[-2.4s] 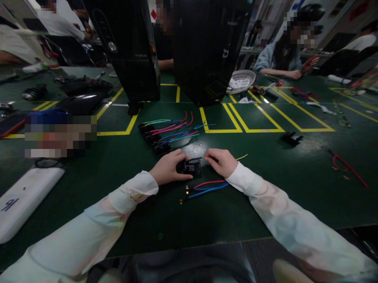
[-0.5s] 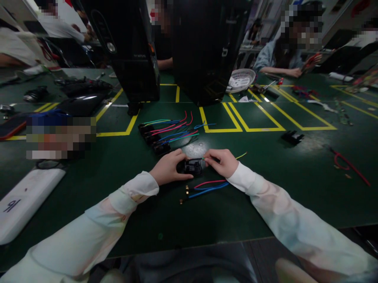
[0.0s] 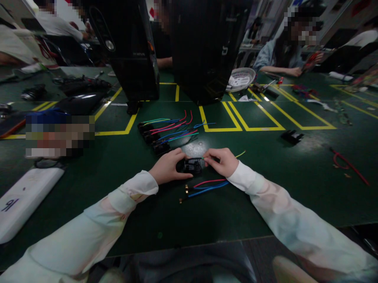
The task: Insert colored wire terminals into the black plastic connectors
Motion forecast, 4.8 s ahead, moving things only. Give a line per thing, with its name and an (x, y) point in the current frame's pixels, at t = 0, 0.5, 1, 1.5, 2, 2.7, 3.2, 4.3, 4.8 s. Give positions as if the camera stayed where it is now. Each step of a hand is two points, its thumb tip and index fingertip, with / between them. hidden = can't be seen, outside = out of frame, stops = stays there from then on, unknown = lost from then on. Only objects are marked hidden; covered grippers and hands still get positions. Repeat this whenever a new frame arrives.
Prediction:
yellow-green terminal wire: (214, 158) (215, 159) (214, 158) (214, 157) (214, 158) (223, 159) (225, 177) (251, 130) (253, 122)
bunch of red and blue terminal wires: (207, 185) (207, 185) (207, 185) (207, 185) (207, 185) (207, 185) (203, 190) (257, 137) (258, 128)
right hand: (206, 160)/(205, 163) (206, 161)/(206, 164) (207, 159)/(205, 163) (206, 158)/(206, 162) (207, 160)/(206, 163) (213, 161)/(211, 163) (201, 204)/(196, 182) (252, 133)/(252, 133) (258, 126)/(257, 128)

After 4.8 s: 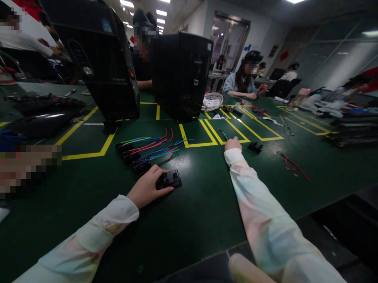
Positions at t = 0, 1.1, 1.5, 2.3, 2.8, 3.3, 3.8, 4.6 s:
black plastic connector: (170, 179) (212, 142) (220, 139) stops
yellow-green terminal wire: (224, 137) (232, 149) stops
bunch of red and blue terminal wires: (230, 141) (230, 150) stops
black connector with colored wires: (141, 167) (141, 167) (141, 167) (135, 167) (145, 170) (155, 175) (156, 178) (162, 185)
left hand: (172, 188)/(171, 173) (170, 185)/(172, 168) (170, 186)/(172, 171) (144, 168)/(138, 156) (150, 174)/(142, 160) (163, 181)/(155, 164) (162, 185)/(160, 169) (166, 194)/(166, 175)
right hand: (229, 140)/(229, 141) (210, 145)/(216, 137) (215, 142)/(227, 138) (204, 148)/(207, 136) (185, 170)/(181, 163) (184, 175)/(179, 167) (182, 175)/(182, 175) (183, 182)/(181, 180)

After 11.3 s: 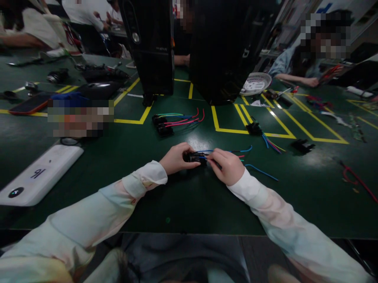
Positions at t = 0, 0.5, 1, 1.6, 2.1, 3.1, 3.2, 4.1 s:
blue terminal wire: (237, 164) (237, 165) (237, 166) (238, 167) (238, 166) (238, 167) (239, 170) (213, 185)
right hand: (209, 161)/(207, 163) (208, 162)/(209, 165) (207, 163)/(209, 166) (208, 162)/(210, 165) (208, 161)/(210, 165) (210, 166)/(211, 167) (209, 171)/(209, 171) (221, 155)/(216, 154)

